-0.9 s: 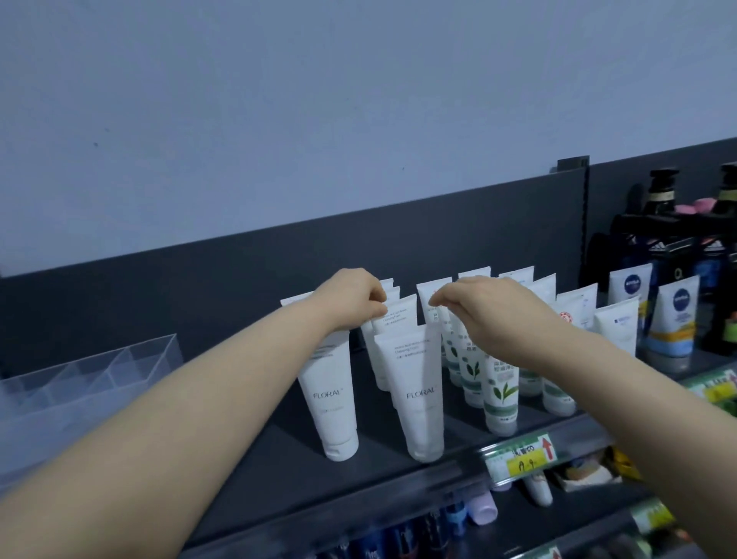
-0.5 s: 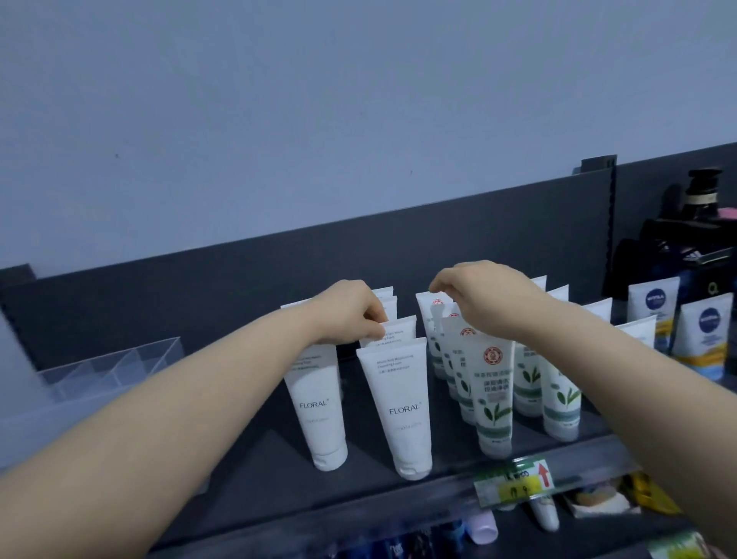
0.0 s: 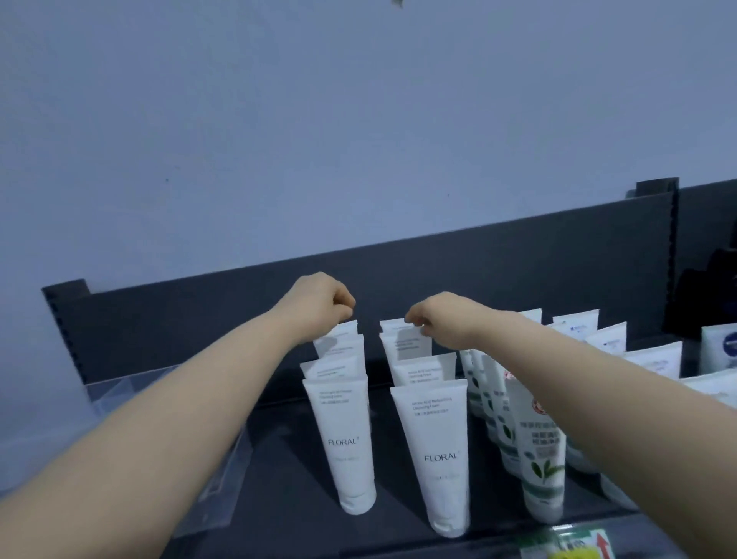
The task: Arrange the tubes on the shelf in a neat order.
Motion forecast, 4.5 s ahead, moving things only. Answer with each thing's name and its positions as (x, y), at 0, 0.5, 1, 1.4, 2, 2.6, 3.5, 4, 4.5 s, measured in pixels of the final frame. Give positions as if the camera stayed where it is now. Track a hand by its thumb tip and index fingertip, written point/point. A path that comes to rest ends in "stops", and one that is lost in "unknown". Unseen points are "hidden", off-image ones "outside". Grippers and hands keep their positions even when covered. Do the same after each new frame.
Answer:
white FLORAL tube: (344, 444) (344, 444) (344, 444) (344, 444) (342, 440) (345, 471) stops
left hand: (347, 306)/(354, 304) (375, 305)/(380, 296) (396, 325)/(401, 328) (399, 331)/(403, 333) (306, 326)/(316, 320) (316, 340)/(328, 338) (329, 357)/(333, 359) (301, 317)/(312, 309) (322, 335)/(331, 319)
right hand: (427, 325)/(409, 321) (427, 338)/(414, 334) (460, 310)/(451, 309) (449, 309)/(441, 306) (330, 374)/(321, 371) (335, 392)/(325, 397) (377, 329)/(359, 325) (353, 344)/(346, 341) (356, 327)/(354, 305)

